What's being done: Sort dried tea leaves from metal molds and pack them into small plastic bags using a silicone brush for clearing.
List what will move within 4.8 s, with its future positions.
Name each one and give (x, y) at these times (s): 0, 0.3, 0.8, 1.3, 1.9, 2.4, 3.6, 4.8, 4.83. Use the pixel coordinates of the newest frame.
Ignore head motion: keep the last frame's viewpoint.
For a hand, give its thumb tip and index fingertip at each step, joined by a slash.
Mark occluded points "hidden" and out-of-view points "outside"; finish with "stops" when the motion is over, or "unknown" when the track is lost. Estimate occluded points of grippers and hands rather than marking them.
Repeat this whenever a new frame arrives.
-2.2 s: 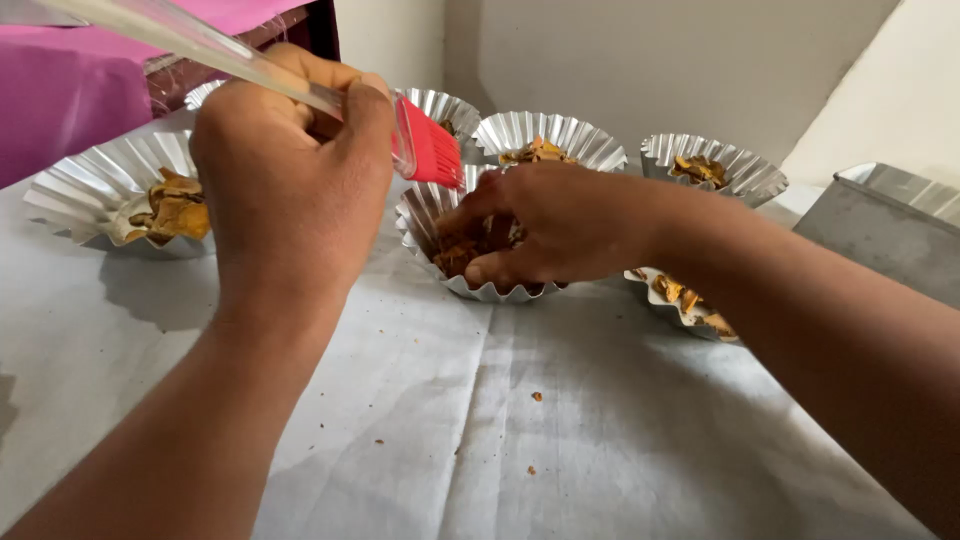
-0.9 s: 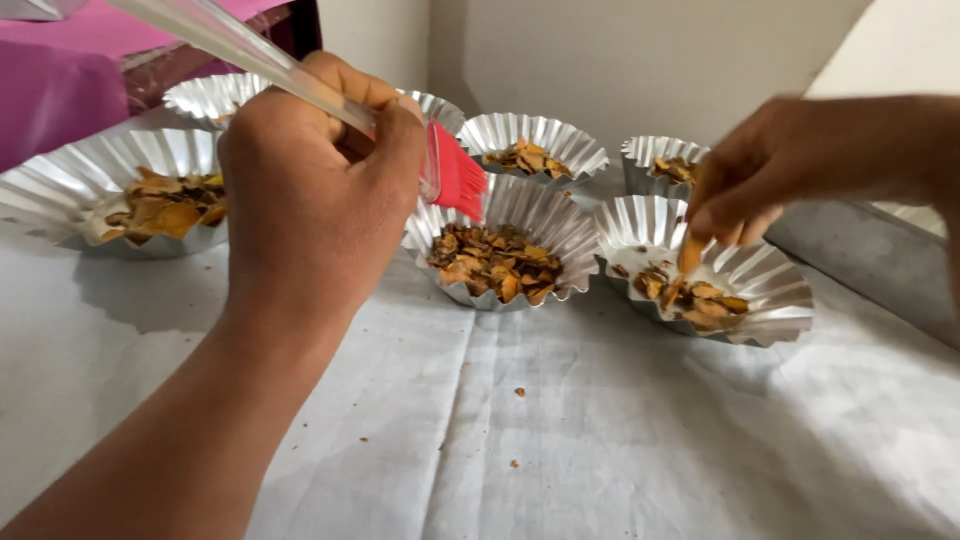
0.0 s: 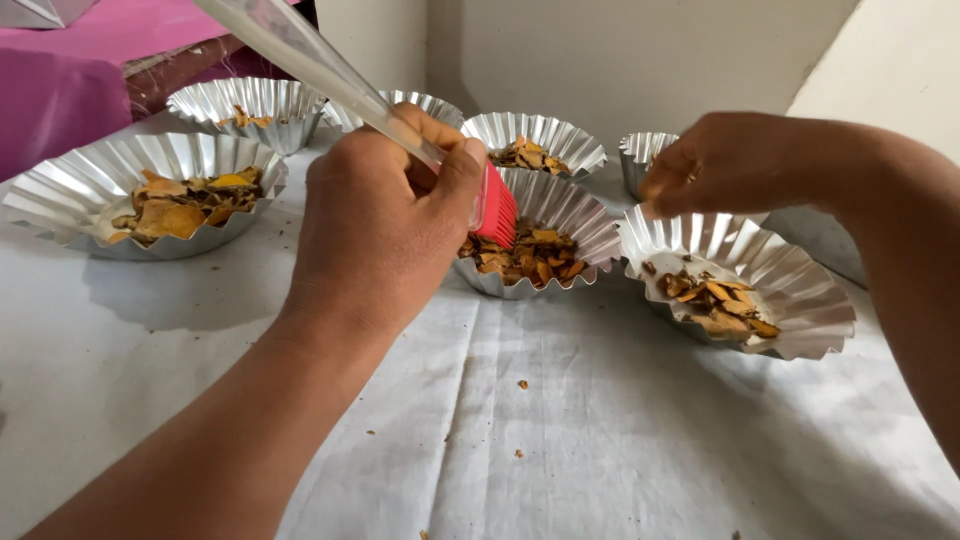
red silicone brush with clear handle: (427, 154) (464, 96) (471, 138) (426, 110) (432, 119) (424, 107) (446, 121) stops
left hand: (472, 154)/(473, 169) (479, 72)/(480, 89) (493, 136)/(488, 149) (459, 106)/(467, 124) (456, 116)/(473, 126) (437, 96)/(451, 116) (461, 113)/(477, 126) (458, 108)/(463, 138) (458, 108)/(460, 138)
right hand: (650, 212)/(653, 203) (521, 274)/(530, 238) (524, 283)/(522, 278) (537, 189)/(530, 184) (571, 149)/(554, 159) (617, 205)/(626, 198) (569, 165)/(547, 169) (543, 274)/(527, 249) (548, 271)/(530, 251)

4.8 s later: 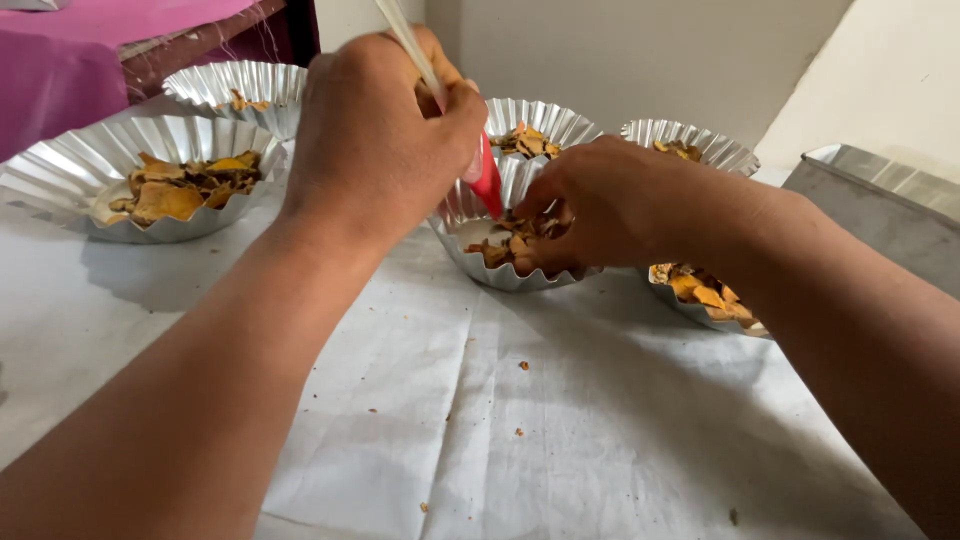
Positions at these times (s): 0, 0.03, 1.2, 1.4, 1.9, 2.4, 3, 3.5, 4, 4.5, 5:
red silicone brush with clear handle: (446, 108) (447, 108) (430, 81) (428, 78) (414, 70) (418, 80) (417, 81) (431, 96) (406, 141) (506, 144) (484, 158)
left hand: (457, 87)/(461, 118) (456, 88)/(459, 118) (439, 63)/(458, 79) (430, 64)/(448, 81) (412, 54)/(431, 82) (406, 56)/(421, 89) (412, 59)/(434, 95) (433, 76)/(447, 99) (422, 129)/(397, 160) (540, 130)/(541, 144) (524, 169)/(519, 187)
right hand: (541, 258)/(525, 234) (546, 256)/(529, 235) (579, 103)/(563, 114) (655, 91)/(626, 105) (580, 188)/(580, 152) (519, 267)/(504, 258) (561, 119)/(542, 130) (697, 115)/(661, 124) (675, 204)/(647, 199) (698, 202)/(666, 206) (607, 172)/(588, 152)

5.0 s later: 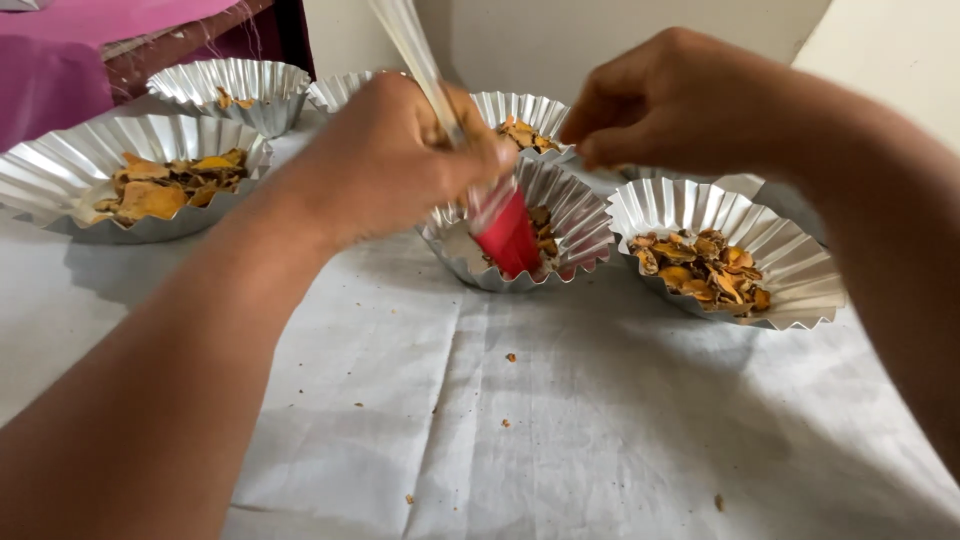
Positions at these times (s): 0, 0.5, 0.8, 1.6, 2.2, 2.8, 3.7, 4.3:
red silicone brush with clear handle: (465, 150) (388, 76) (387, 77) (411, 101) (452, 125) (426, 129) (402, 106) (401, 102)
left hand: (506, 161)/(501, 178) (384, 41)/(389, 95) (385, 45)/(406, 78) (420, 81)/(431, 106) (478, 101)/(471, 128) (440, 122)/(443, 125) (396, 80)/(404, 99) (393, 78)/(401, 100)
right hand: (591, 162)/(573, 143) (530, 258)/(496, 266) (528, 232)/(505, 220) (575, 133)/(542, 116) (694, 176)/(672, 190) (560, 160)/(547, 132) (486, 255)/(486, 241) (530, 252)/(503, 259)

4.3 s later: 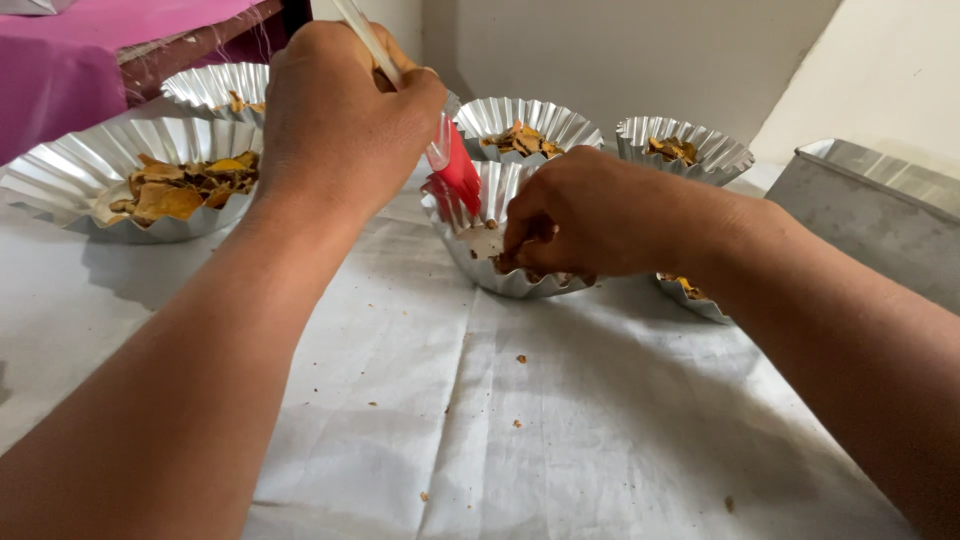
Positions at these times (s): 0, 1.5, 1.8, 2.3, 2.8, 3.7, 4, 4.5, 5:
red silicone brush with clear handle: (415, 108) (447, 141) (434, 138) (490, 138) (510, 148) (473, 129) (442, 67) (428, 73) hidden
left hand: (408, 85)/(414, 106) (460, 130)/(468, 134) (439, 117)/(432, 150) (514, 131)/(502, 149) (521, 142)/(497, 171) (484, 107)/(486, 143) (461, 31)/(461, 73) outside/(433, 76) (506, 140)/(495, 177)
right hand: (539, 257)/(512, 263) (657, 165)/(662, 174) (582, 184)/(577, 165) (605, 220)/(585, 215) (607, 215)/(580, 199) (539, 243)/(531, 231) (576, 105)/(579, 105) (732, 168)/(720, 163) (732, 141)/(711, 144)

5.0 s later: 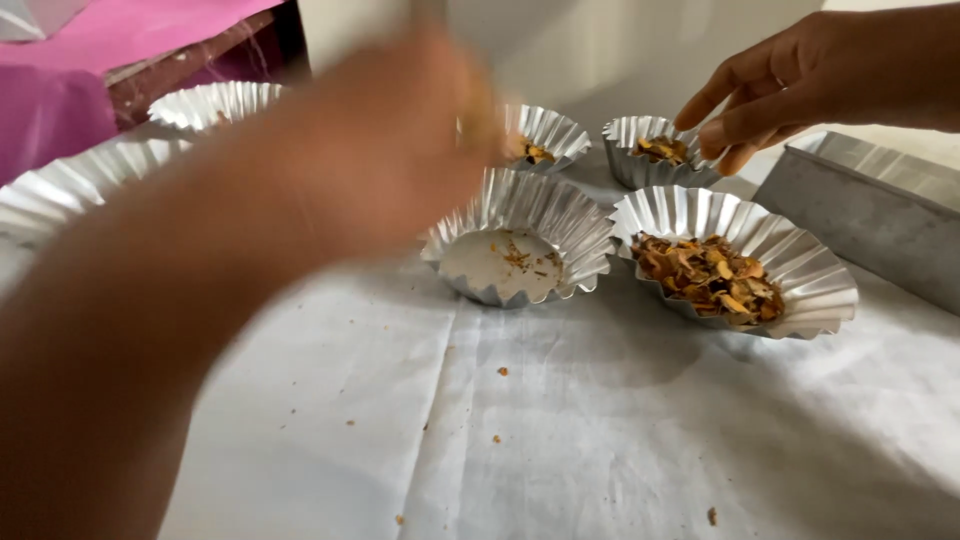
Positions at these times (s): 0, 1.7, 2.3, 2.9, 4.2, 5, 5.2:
red silicone brush with clear handle: hidden (141, 175) (248, 199) (548, 234) (411, 221) stops
wide fluted metal mold: (82, 183) (174, 198) (234, 177) (424, 202) (378, 224) stops
oval fluted metal mold: (730, 264) (730, 264) (730, 264) (730, 264) (730, 264) (647, 256) (646, 264)
small clear plastic bag: hidden hidden hidden hidden (865, 161) (781, 167) (745, 170)
left hand: (471, 152)/(463, 190) (162, 221)/(151, 211) (215, 251)/(214, 257) (515, 264)/(488, 276) (507, 237)/(591, 234) (562, 297)/(555, 281) (625, 135)/(571, 191)
right hand: (712, 141)/(692, 144) (727, 168)/(724, 162) (722, 158)/(719, 164) (728, 152)/(717, 162) (908, 161)/(922, 146) unknown

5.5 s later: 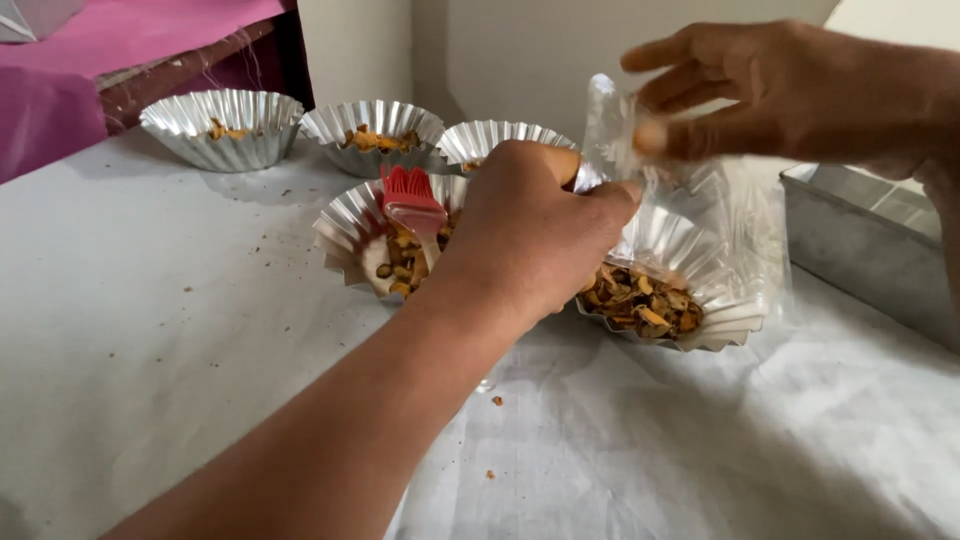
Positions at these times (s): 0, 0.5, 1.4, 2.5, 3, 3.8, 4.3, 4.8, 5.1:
small clear plastic bag: (682, 195) (656, 176) (690, 186) (707, 217) (707, 216) (712, 225) (714, 206) (707, 188) (701, 189)
handful of dried tea leaves: (638, 299) (638, 299) (638, 299) (637, 296) (634, 303) (624, 275) (648, 162) (652, 168) (659, 168)
left hand: (621, 197)/(576, 244) (634, 151)/(577, 143) (629, 187)/(662, 180) (590, 319)/(583, 279) (603, 333)/(595, 304) (588, 261)/(600, 261) (671, 165)/(644, 153) (662, 109)/(688, 99) (655, 146)/(686, 92)
right hand: (661, 153)/(638, 77) (633, 290)/(651, 109) (650, 273)/(658, 143) (683, 286)/(706, 172) (692, 278)/(700, 177) (692, 297)/(700, 185) (682, 274)/(704, 187) (689, 253)/(711, 193) (685, 259)/(701, 187)

